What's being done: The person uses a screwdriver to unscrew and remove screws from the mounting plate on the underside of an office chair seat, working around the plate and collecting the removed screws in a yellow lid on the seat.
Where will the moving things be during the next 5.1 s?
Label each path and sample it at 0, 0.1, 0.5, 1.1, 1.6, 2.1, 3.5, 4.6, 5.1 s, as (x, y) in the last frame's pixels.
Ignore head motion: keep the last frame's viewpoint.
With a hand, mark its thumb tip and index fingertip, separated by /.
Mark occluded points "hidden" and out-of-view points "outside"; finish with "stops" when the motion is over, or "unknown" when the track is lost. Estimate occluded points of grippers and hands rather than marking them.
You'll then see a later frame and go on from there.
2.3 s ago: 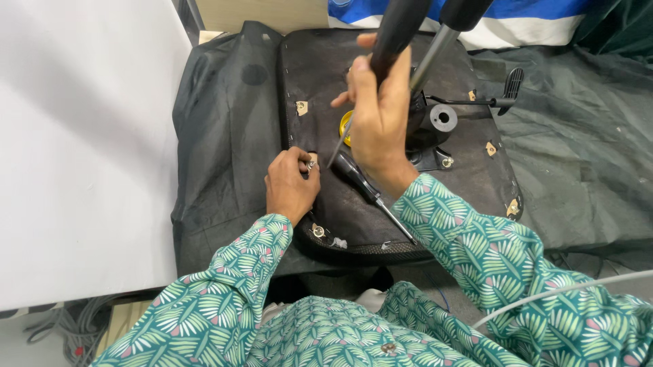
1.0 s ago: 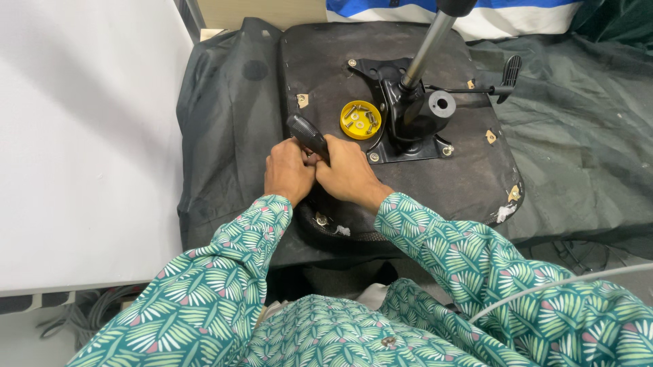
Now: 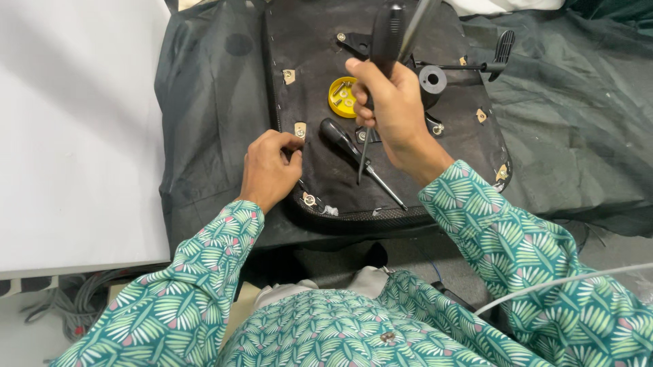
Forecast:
long black-handled screwdriver: (382, 61) (397, 60) (425, 44) (446, 57) (431, 64) (413, 55) (406, 47) (428, 51) (423, 43)
left hand: (298, 154)/(299, 145) (305, 155)/(307, 145) (339, 141)/(340, 132) (354, 142)/(348, 125) (355, 147)/(356, 142) (358, 148)/(355, 140) (360, 147)/(354, 143) (362, 142)/(358, 136) (363, 135)/(359, 131)
right hand: (354, 65)/(364, 83) (365, 53)/(379, 79) (389, 34)/(397, 61) (410, 37)/(427, 72) (390, 45)/(403, 79) (386, 37)/(392, 75) (384, 77)/(385, 57) (408, 74)/(406, 55) (398, 70)/(398, 48)

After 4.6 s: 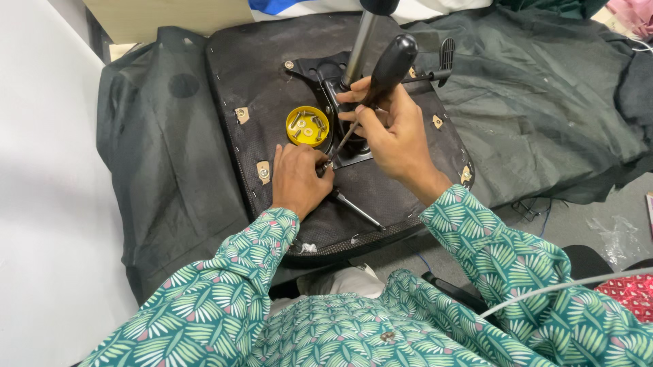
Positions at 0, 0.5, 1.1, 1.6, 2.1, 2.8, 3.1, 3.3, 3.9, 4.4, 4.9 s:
long black-handled screwdriver: (380, 84) (373, 77) (375, 85) (381, 93) (376, 86) (371, 84) (379, 86) (362, 74) (363, 75) (368, 73) (377, 34)
left hand: (328, 168)/(324, 162) (329, 162)/(325, 157) (336, 163)/(329, 159) (334, 163)/(329, 160) (331, 164)/(331, 155) (333, 169)/(331, 158) (334, 164)/(335, 157) (332, 164)/(331, 160) (332, 167)/(333, 155) (331, 164)/(332, 157) (326, 132)/(322, 119)
right hand: (363, 107)/(358, 88) (352, 105)/(349, 82) (348, 116)/(350, 98) (344, 124)/(347, 107) (353, 119)/(353, 105) (346, 117)/(350, 93) (343, 123)/(352, 98) (349, 116)/(344, 88) (345, 119)/(343, 94) (348, 112)/(347, 88) (357, 61)/(363, 36)

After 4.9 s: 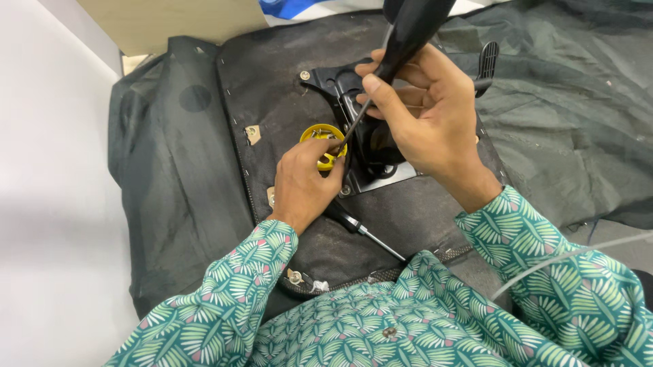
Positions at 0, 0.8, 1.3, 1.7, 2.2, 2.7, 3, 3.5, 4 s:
long black-handled screwdriver: (398, 53) outside outside outside (329, 0) outside outside stops
left hand: (341, 157)/(337, 143) (301, 82)/(292, 64) (298, 68)/(296, 65) (301, 70)/(298, 67) (303, 68)/(297, 63) (303, 64)/(291, 61) (298, 65)/(294, 60) stops
right hand: (373, 85)/(381, 55) (317, 9)/outside (320, 12)/outside (316, 6)/outside (313, 6)/outside (324, 4)/outside (334, 5)/outside (332, 5)/outside outside

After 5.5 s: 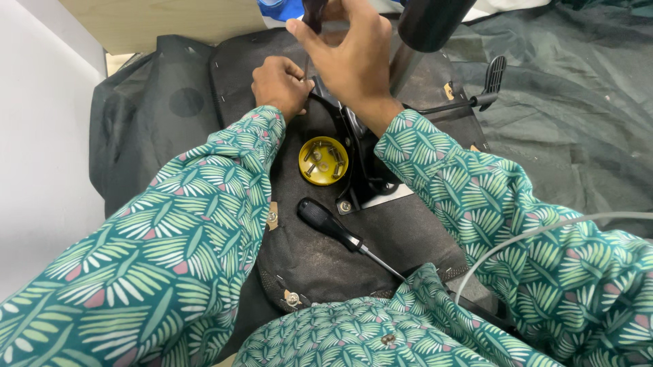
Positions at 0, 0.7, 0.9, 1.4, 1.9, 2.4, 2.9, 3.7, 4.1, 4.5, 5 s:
long black-handled screwdriver: (313, 16) (321, 11) (327, 13) (326, 13) (326, 9) (293, 25) (265, 45) (224, 54) (251, 51) (234, 49) (210, 57)
left hand: (311, 80)/(302, 78) (303, 85)/(303, 79) (309, 83)/(299, 79) (303, 75)/(294, 71) (303, 83)/(297, 74) (235, 145)/(231, 128) (242, 144)/(236, 137) (245, 143)/(238, 138) (244, 142)/(240, 138) (239, 142)/(239, 138) (243, 137)/(237, 138)
right hand: (291, 22)/(312, 10) (302, 10)/(322, 5) (302, 7)/(326, 6) (304, 10)/(313, 5) (305, 11)/(316, 6) (267, 36)/(273, 25) (251, 70)/(268, 22) (209, 90)/(212, 50) (220, 76)/(240, 51) (218, 82)/(222, 51) (204, 96)/(199, 65)

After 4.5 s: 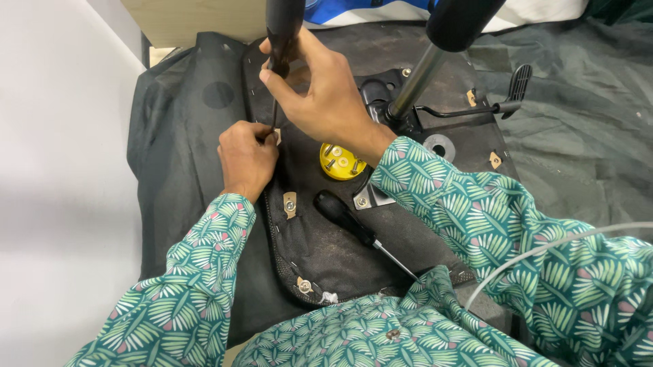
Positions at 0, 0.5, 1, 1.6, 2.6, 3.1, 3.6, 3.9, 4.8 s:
long black-handled screwdriver: (282, 43) (257, 50) (241, 55) (261, 50) (340, 81) (346, 134) (326, 152) (315, 150) (322, 136)
left hand: (273, 134)/(272, 131) (277, 130)/(270, 131) (279, 128)/(269, 135) (276, 127)/(271, 134) (280, 180)/(278, 165) (302, 211)/(301, 196) (307, 210)/(300, 203) (312, 209)/(304, 205) (316, 206)/(310, 200)
right hand: (264, 76)/(269, 44) (250, 89)/(247, 57) (242, 93)/(242, 63) (249, 81)/(253, 59) (314, 111)/(308, 96) (320, 165)/(319, 151) (303, 185)/(301, 171) (281, 186)/(305, 165) (295, 174)/(306, 146)

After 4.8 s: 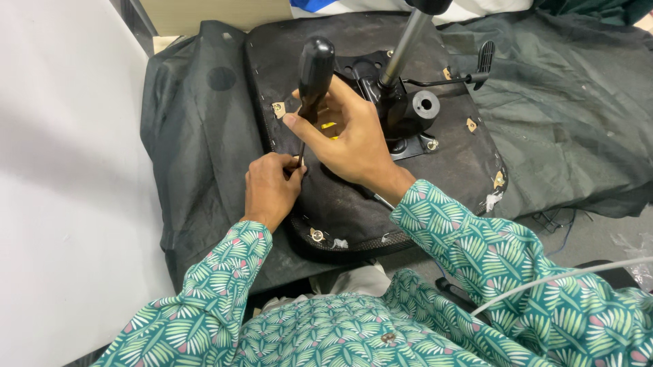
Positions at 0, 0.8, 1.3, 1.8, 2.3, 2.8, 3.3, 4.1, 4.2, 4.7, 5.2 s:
long black-handled screwdriver: (312, 87) (346, 97) (358, 143) (349, 157) (321, 168) (341, 162) (347, 168) (335, 182) (339, 171) (350, 181) (326, 190)
left hand: (303, 166)/(297, 162) (284, 187)/(291, 169) (297, 231)/(301, 211) (310, 232)/(309, 220) (311, 233)/(307, 224) (310, 230)/(310, 222) (311, 230)/(310, 222) (313, 232)/(310, 222) (312, 234)/(309, 223) (313, 233)/(310, 222) (313, 237)/(313, 228)
right hand: (289, 121)/(298, 96) (321, 118)/(322, 108) (338, 171)/(327, 151) (335, 193)/(326, 177) (304, 213)/(297, 195) (313, 203)/(313, 189) (314, 209)/(317, 195) (312, 222)/(317, 203) (316, 212)/(316, 194) (318, 219)/(322, 199) (319, 230)/(305, 199)

